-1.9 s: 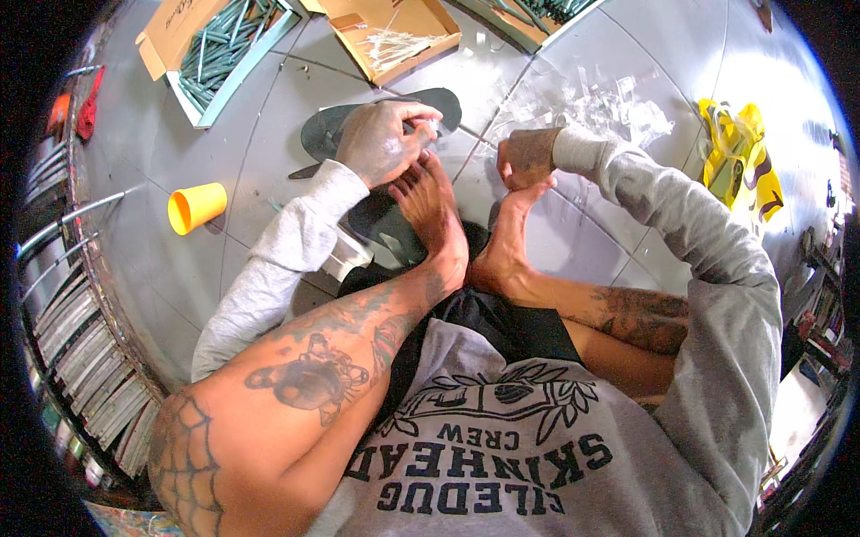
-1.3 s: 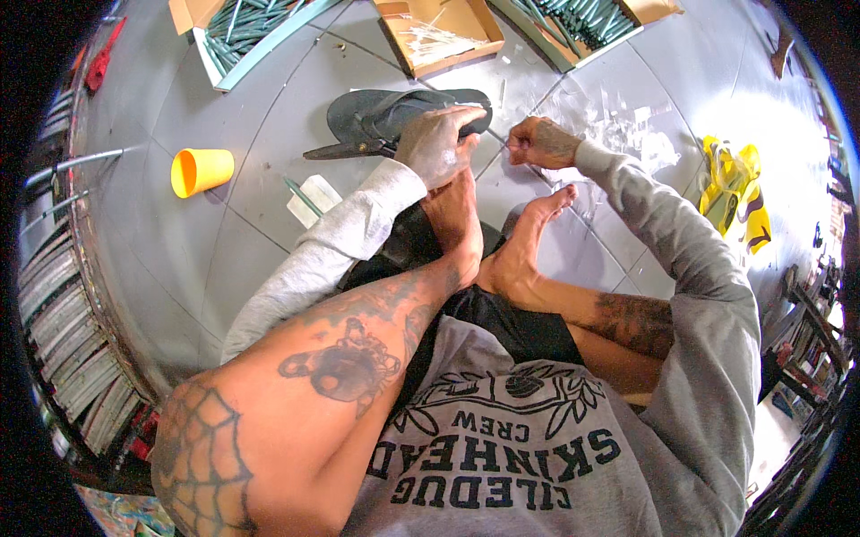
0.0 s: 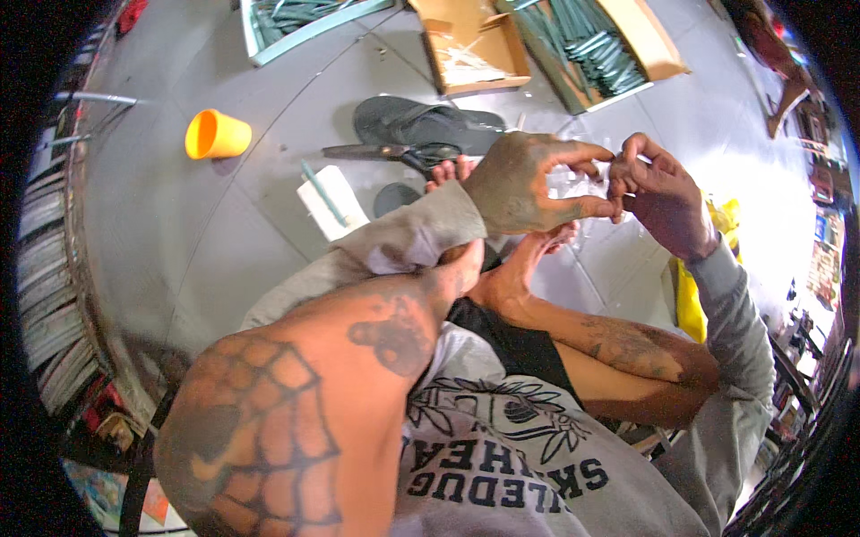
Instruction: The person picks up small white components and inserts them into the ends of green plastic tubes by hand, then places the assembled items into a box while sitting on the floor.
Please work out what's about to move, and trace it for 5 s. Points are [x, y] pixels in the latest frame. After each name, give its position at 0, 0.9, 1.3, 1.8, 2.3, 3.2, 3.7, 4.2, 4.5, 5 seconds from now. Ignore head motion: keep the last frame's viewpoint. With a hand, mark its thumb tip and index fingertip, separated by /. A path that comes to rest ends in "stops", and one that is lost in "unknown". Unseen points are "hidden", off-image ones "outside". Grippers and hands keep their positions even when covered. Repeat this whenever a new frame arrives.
white rectangular block: [332, 203] [332, 203] [332, 203] [332, 203] [332, 203] [331, 214] [336, 220] [324, 206] [344, 184] [326, 166]
green plastic tube: [324, 193] [324, 193] [324, 193] [324, 193] [324, 193] [316, 192] [321, 199] [302, 180] [338, 142] [320, 115]
clear tape strip: [611, 188] [381, 242] [353, 240] [353, 235] [354, 234] hidden hidden hidden hidden hidden
left hand: [598, 206]/[600, 162] [368, 259]/[366, 260] [337, 242]/[335, 250] [337, 236]/[328, 245] [337, 234]/[328, 241] [339, 230]/[334, 239] [321, 241]/[325, 237] [305, 223]/[330, 214] [320, 204]/[352, 183] [310, 183]/[336, 166]
right hand: [640, 159]/[628, 163] [393, 224]/[400, 228] [364, 218]/[374, 217] [364, 219]/[375, 217] [364, 215]/[379, 215] [348, 230]/[371, 211] [355, 219]/[363, 209] [352, 203]/[348, 183] [390, 179]/[362, 172] [351, 181]/[354, 159]

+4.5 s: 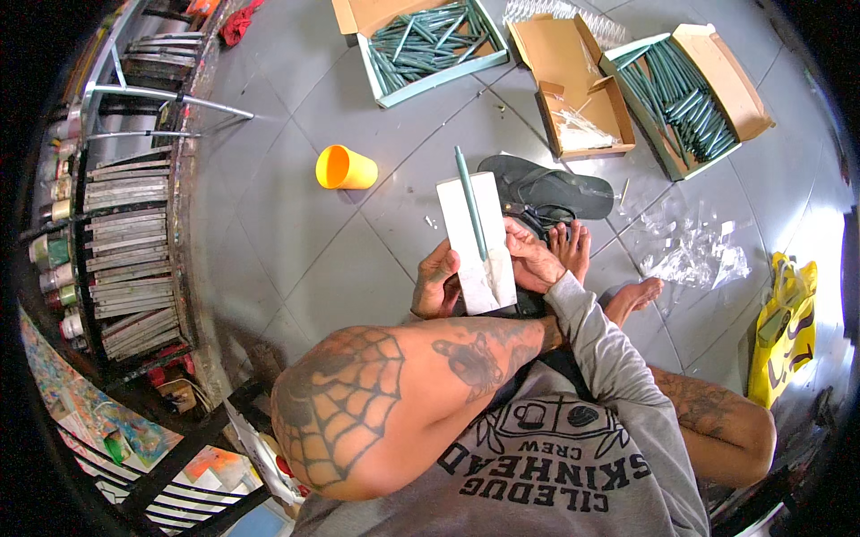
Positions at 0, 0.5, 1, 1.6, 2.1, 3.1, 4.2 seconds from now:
white rectangular block: [476, 243] [472, 229] [476, 234] [476, 241] [450, 255] [459, 264] [459, 264]
green plastic tube: [472, 204] [462, 182] [465, 191] [469, 211] [428, 231] [443, 254] [443, 254]
small white component in clear wrapper: hidden hidden hidden hidden hidden [657, 74] [749, 210]
left hand: [449, 252]/[476, 235] [443, 235]/[464, 220] [467, 224]/[464, 197] [474, 227]/[470, 216] [438, 241]/[434, 236] [678, 75]/[658, 66] [757, 193]/[718, 203]
right hand: [511, 237]/[485, 226] [481, 239]/[482, 217] [482, 258]/[493, 224] [561, 175]/[562, 160] [578, 145]/[584, 136] [642, 105]/[630, 110] [804, 167]/[772, 154]

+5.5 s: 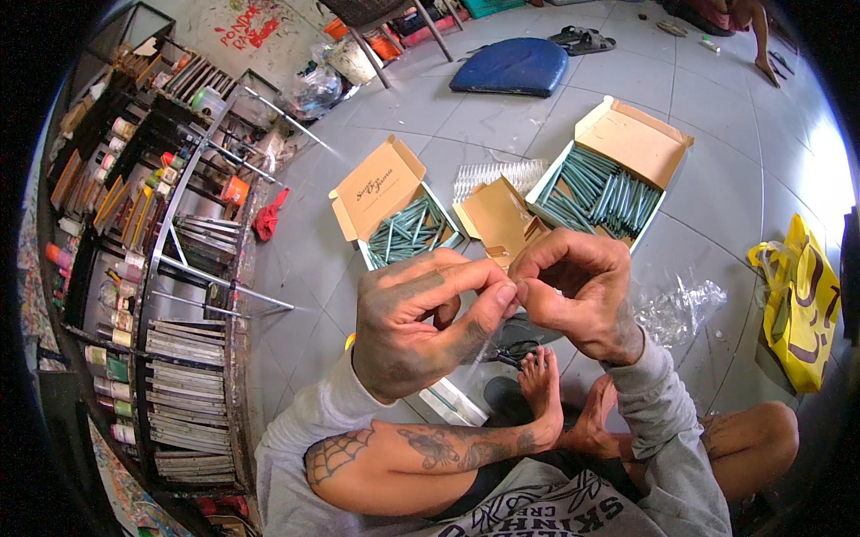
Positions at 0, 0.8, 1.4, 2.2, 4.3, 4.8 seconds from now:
small white component in clear wrapper: [500, 311] [514, 296] [496, 298] [513, 297] [510, 303] [506, 294]
right hand: [523, 289]/[516, 280] [523, 292]/[522, 285] [521, 292]/[514, 286] [523, 295]/[521, 284] [519, 310]/[520, 293] [528, 293]/[516, 288]

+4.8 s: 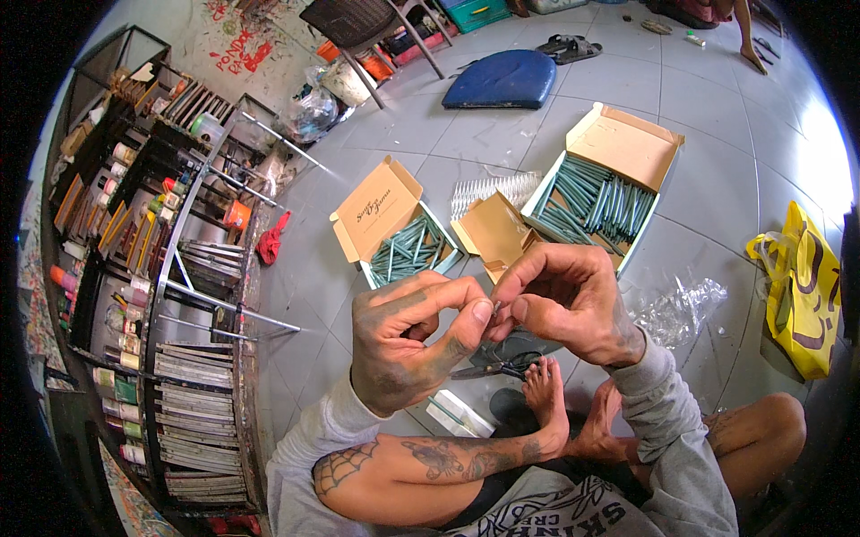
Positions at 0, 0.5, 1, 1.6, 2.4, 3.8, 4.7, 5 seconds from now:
left hand: [480, 310]/[476, 303] [479, 309]/[478, 301] [494, 315]/[488, 304] [478, 308]/[472, 290] [485, 314]/[476, 298] [486, 311]/[482, 294] [483, 328]/[477, 296] [477, 322]/[470, 291]
right hand: [516, 305]/[504, 302] [513, 302]/[503, 302] [509, 311]/[512, 306] [498, 323]/[505, 297] [495, 327]/[524, 275] [505, 302]/[505, 298] [501, 307]/[495, 303] [502, 310]/[491, 308]

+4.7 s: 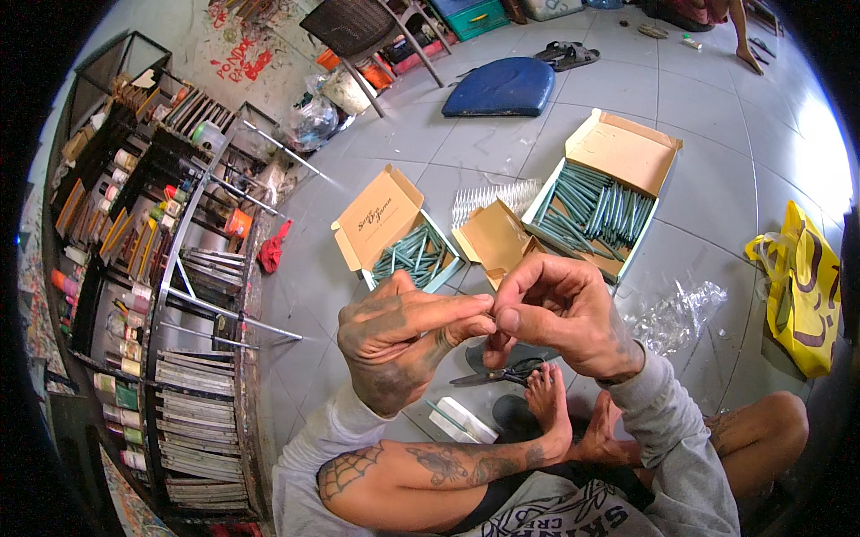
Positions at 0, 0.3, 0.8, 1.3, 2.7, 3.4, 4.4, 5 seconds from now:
small white component in clear wrapper: hidden hidden hidden [494, 286] [493, 310] [495, 318] [493, 312] [482, 315]
left hand: [486, 334]/[481, 302] [481, 328]/[474, 297] [484, 332]/[477, 302] [487, 313]/[479, 298] [483, 324]/[476, 306] [480, 323]/[473, 303] [474, 316]/[474, 304] [467, 315]/[468, 308]
right hand: [504, 313]/[498, 309] [505, 316]/[494, 314] [510, 314]/[496, 315] [514, 297]/[501, 287] [506, 321]/[504, 303] [507, 320]/[510, 303] [511, 310]/[534, 268] [502, 318]/[514, 296]

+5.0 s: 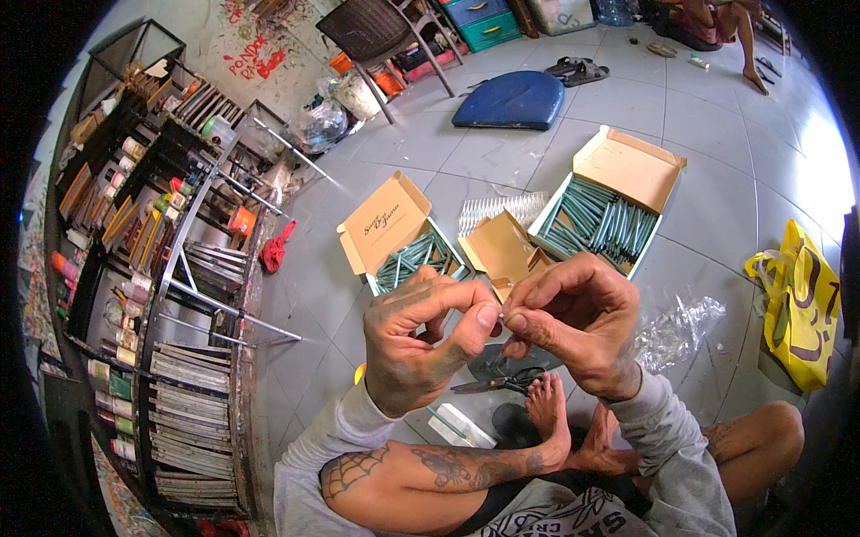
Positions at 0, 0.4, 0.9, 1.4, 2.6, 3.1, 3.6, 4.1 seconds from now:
small white component in clear wrapper: [501, 315] [505, 311] [504, 312] [506, 311] [489, 292] [485, 284] [491, 274] [480, 273]
left hand: [486, 316]/[487, 309] [492, 311]/[487, 300] [492, 311]/[488, 298] [493, 311]/[489, 298] [457, 290]/[468, 283] [447, 279]/[460, 277] [452, 290]/[467, 255] [479, 288]/[475, 276]
right hand: [522, 319]/[533, 298] [513, 328]/[512, 298] [515, 326]/[517, 296] [512, 327]/[518, 307] [521, 314]/[530, 312] [525, 303]/[534, 305] [518, 283]/[526, 286] [516, 281]/[518, 281]

